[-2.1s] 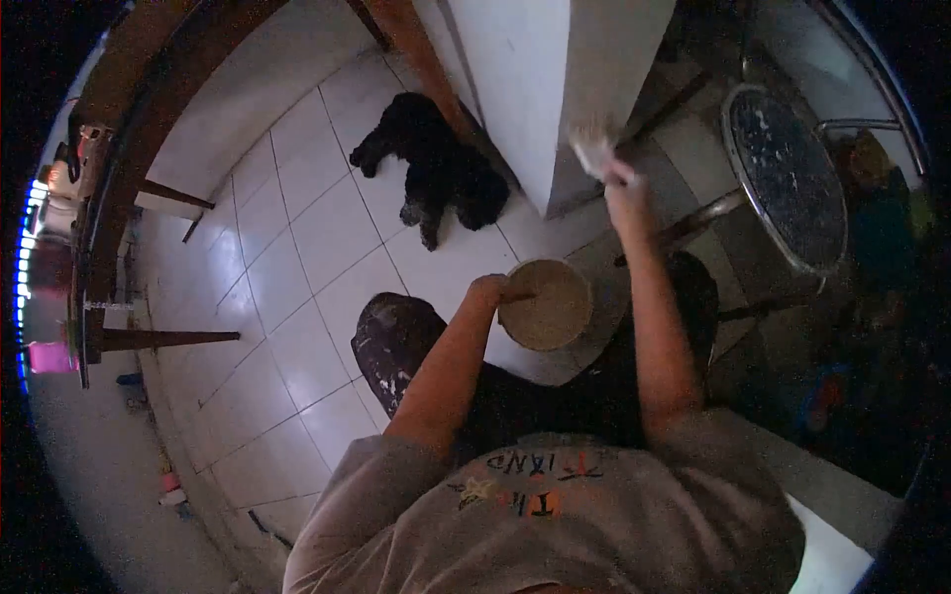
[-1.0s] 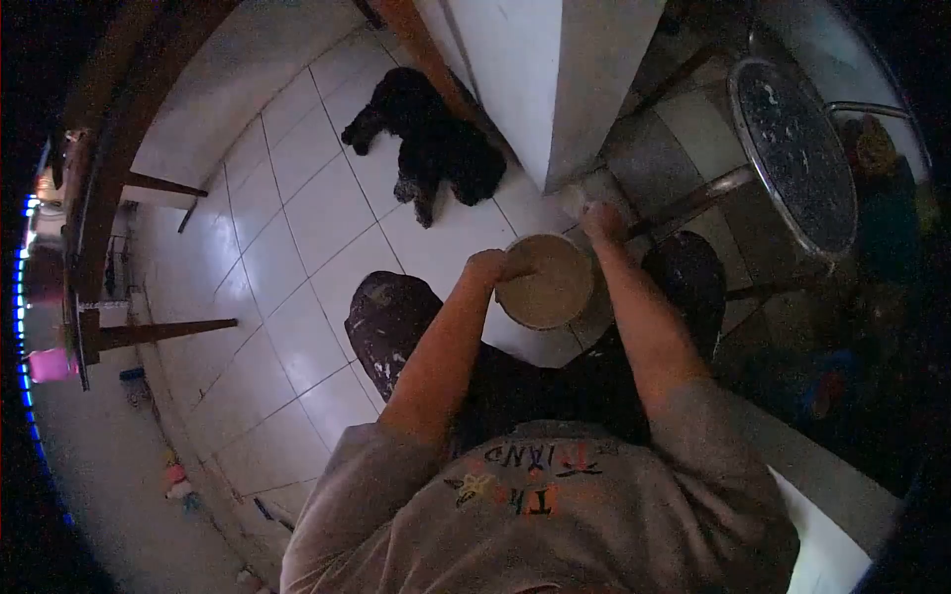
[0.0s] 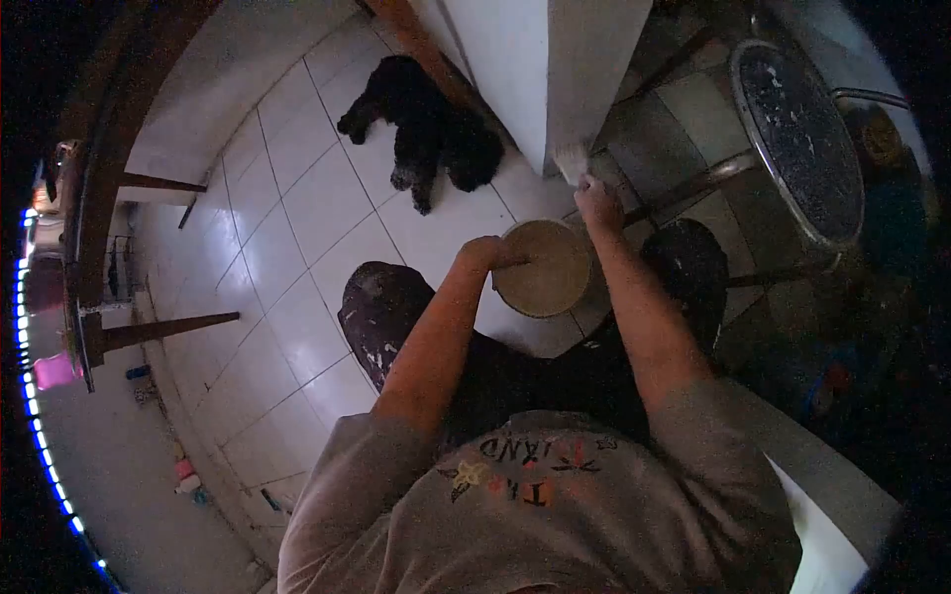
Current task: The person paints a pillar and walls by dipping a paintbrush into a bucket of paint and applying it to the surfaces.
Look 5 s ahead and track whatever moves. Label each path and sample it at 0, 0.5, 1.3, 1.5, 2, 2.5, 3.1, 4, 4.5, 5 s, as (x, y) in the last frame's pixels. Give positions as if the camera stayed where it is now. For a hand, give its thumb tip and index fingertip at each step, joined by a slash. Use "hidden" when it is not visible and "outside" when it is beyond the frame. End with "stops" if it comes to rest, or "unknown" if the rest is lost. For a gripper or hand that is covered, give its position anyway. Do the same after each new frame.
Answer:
white paintbrush: (575, 169) (649, 69) (588, 177) (585, 245) (537, 258) (570, 271) (657, 144) (623, 118) (638, 55) (658, 46)
left hand: (535, 264)/(508, 256) (529, 256)/(502, 249) (524, 253)/(503, 250) (516, 238)/(494, 233) (507, 219)/(485, 224) (508, 214)/(501, 239) (513, 223)/(488, 222) (520, 232)/(495, 229) (512, 225)/(490, 228) (521, 227)/(491, 228)
right hand: (576, 181)/(586, 180) (658, 100)/(660, 92) (596, 184)/(599, 180) (591, 248)/(589, 245) (522, 260)/(521, 254) (590, 275)/(585, 259) (666, 181)/(674, 155) (626, 134)/(636, 128) (640, 76)/(651, 69) (648, 82)/(659, 82)

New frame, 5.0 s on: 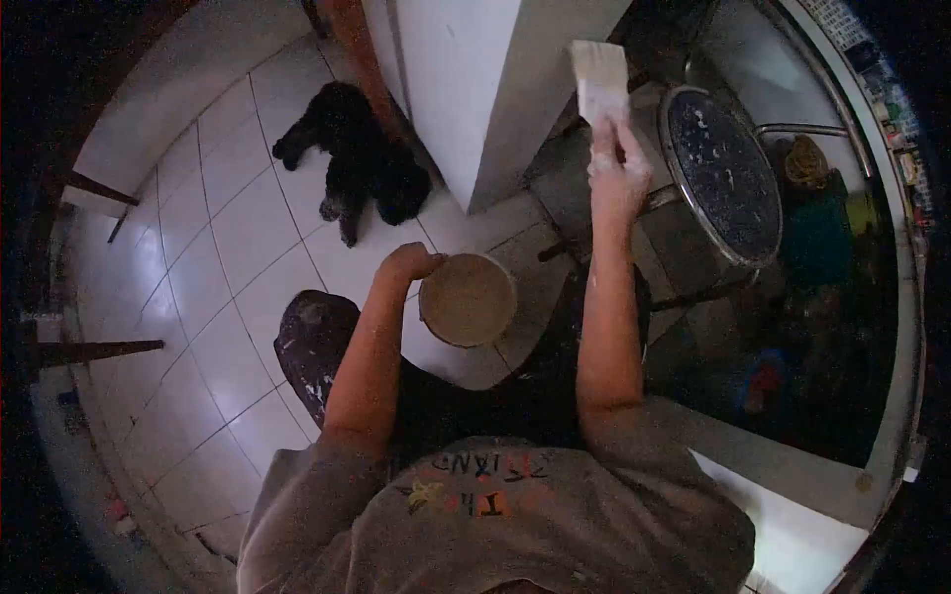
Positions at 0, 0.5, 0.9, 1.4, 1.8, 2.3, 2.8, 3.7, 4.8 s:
white paintbrush: (602, 95) (585, 122) (536, 177) (538, 188) (592, 117) (625, 107) (549, 170) (534, 161) (610, 128)
right hand: (589, 127)/(597, 127) (583, 142)/(595, 140) (534, 185)/(546, 182) (536, 190)/(546, 190) (587, 139)/(591, 138) (632, 136)/(626, 121) (555, 183)/(551, 186) (541, 167)/(535, 166) (625, 144)/(606, 145)

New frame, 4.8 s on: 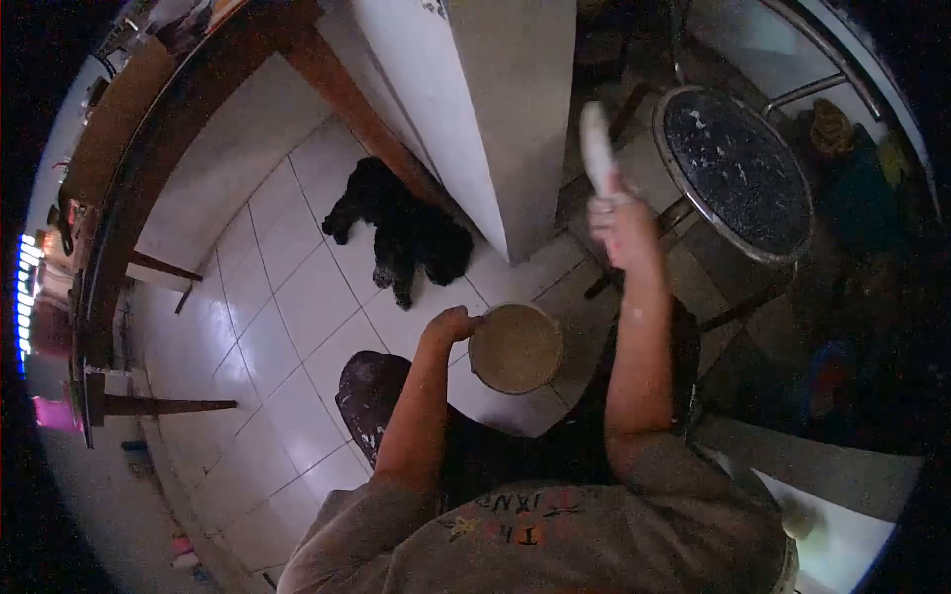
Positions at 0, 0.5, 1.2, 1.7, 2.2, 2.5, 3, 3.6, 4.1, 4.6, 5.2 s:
white paintbrush: (599, 156) (618, 129) (457, 179) (522, 146) (511, 220) (539, 262) (543, 196) (507, 328) (545, 321) (562, 306) (543, 321)
left hand: (487, 320)/(464, 318) (485, 312)/(462, 315) (483, 314)/(462, 315) (485, 319)/(465, 317) (490, 321)/(474, 321) (485, 333)/(478, 335) (456, 324)/(444, 329) (438, 300)/(424, 312) (450, 308)/(434, 312) (460, 297)/(443, 308) (465, 301)/(448, 309)
right hand: (615, 168)/(602, 174) (613, 152)/(608, 151) (477, 205)/(483, 214) (538, 164)/(531, 174) (518, 234)/(523, 222) (537, 268)/(553, 255) (552, 216)/(565, 208) (488, 338)/(484, 322) (564, 318)/(561, 306) (577, 310)/(576, 290) (573, 318)/(552, 317)

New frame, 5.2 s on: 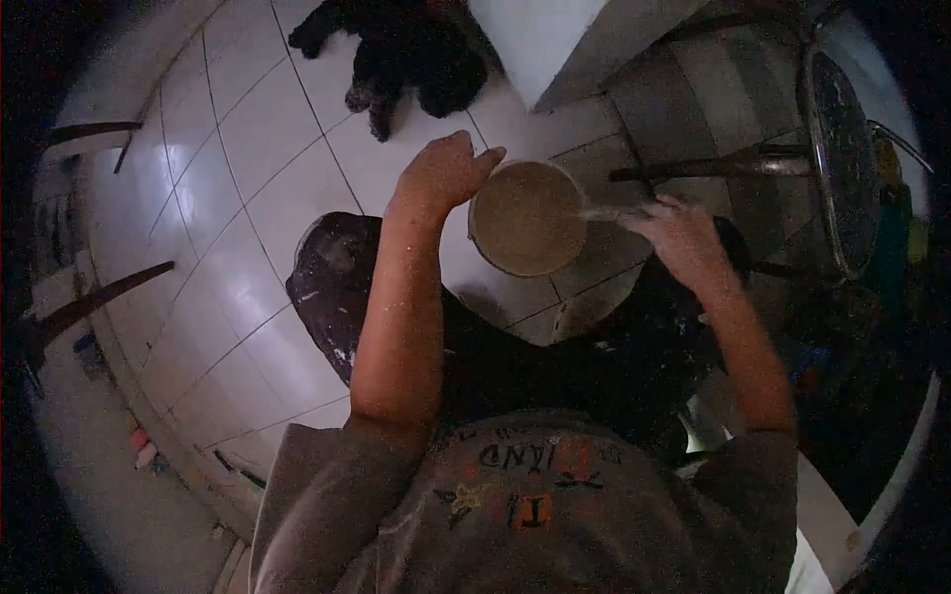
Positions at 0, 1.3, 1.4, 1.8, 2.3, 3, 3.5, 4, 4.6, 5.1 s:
white paintbrush: (606, 214) (567, 114) (571, 107) (615, 124) (608, 92) (531, 207) (602, 226) (618, 128) (593, 104) (555, 97)
left hand: (501, 153)/(464, 156) (465, 179)/(430, 186) (465, 172)/(431, 180) (500, 144)/(461, 151) (490, 147)/(450, 155) (500, 142)/(461, 145) (495, 154)/(463, 149) (520, 162)/(484, 157) (503, 161)/(476, 151) (490, 180)/(474, 173)
right hand: (650, 226)/(620, 212) (564, 115)/(567, 120) (582, 105)/(584, 113) (624, 126)/(628, 130) (630, 107)/(625, 117) (521, 223)/(524, 209) (623, 243)/(631, 218) (626, 145)/(635, 143) (604, 111)/(614, 125) (570, 93)/(572, 103)

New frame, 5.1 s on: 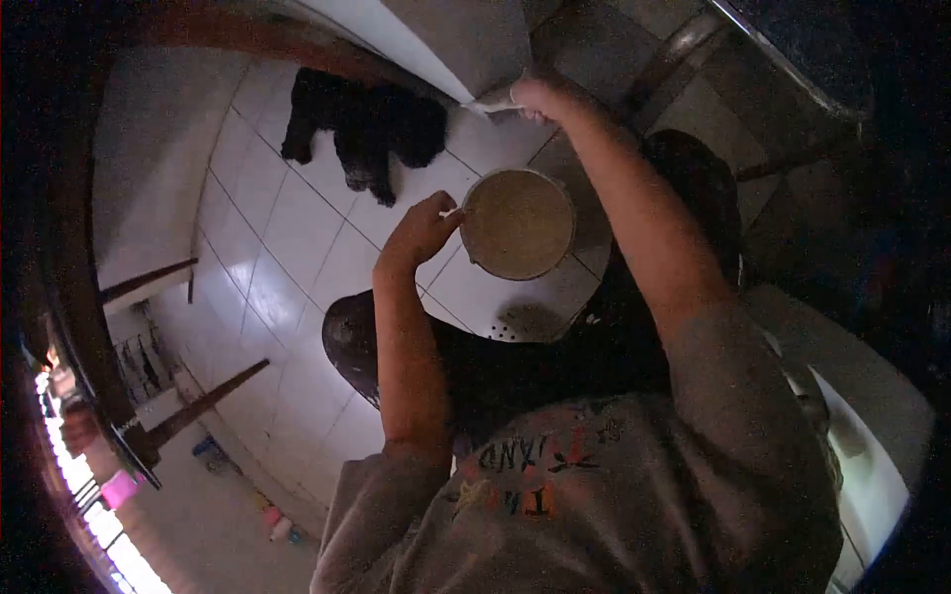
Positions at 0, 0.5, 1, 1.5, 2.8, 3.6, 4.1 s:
white paintbrush: (495, 104) (496, 116) (506, 120) (518, 81) (552, 73) (526, 218) (579, 206)
left hand: (466, 213)/(455, 211) (464, 212)/(453, 215) (471, 205)/(459, 202) (460, 205)/(448, 205) (471, 212)/(461, 208) (476, 196)/(463, 192) (476, 196)/(466, 190)
right hand: (505, 92)/(514, 100) (494, 92)/(494, 79) (510, 106)/(520, 100) (539, 75)/(548, 66) (565, 42)/(573, 39) (519, 229)/(517, 208) (611, 206)/(601, 188)

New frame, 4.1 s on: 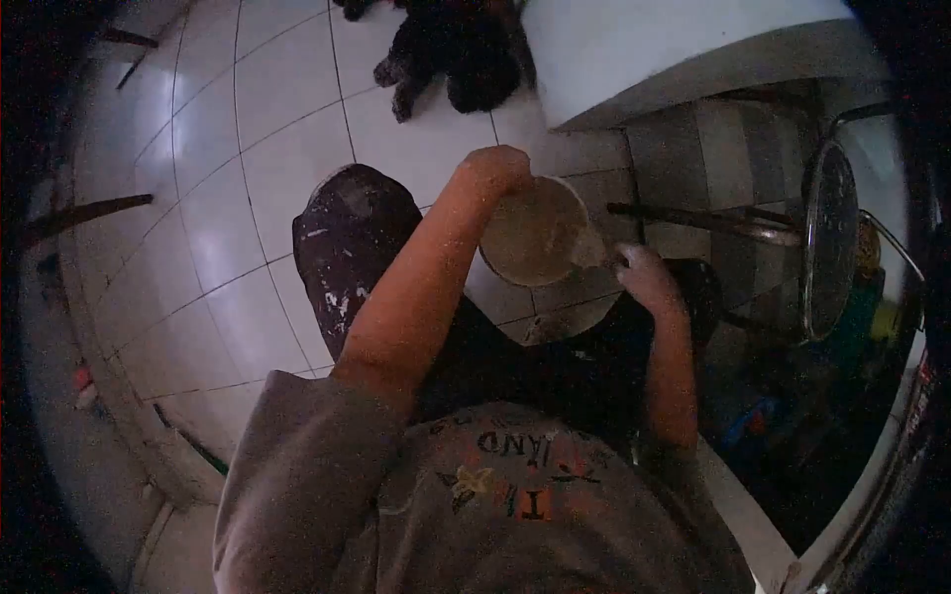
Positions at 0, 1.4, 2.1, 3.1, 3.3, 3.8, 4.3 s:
white paintbrush: (591, 251) (616, 140) (636, 143) (643, 154) (650, 132) (636, 143) (629, 143)
left hand: (517, 181)/(505, 168) (491, 179)/(484, 164) (501, 182)/(491, 167) (510, 182)/(497, 166) (516, 182)/(500, 165) (516, 186)/(504, 171) (507, 186)/(496, 171)
right hand: (619, 269)/(615, 249) (604, 167)/(615, 156) (621, 154)/(625, 150) (623, 171)/(620, 155) (646, 150)/(653, 133) (623, 151)/(644, 137) (615, 141)/(637, 133)

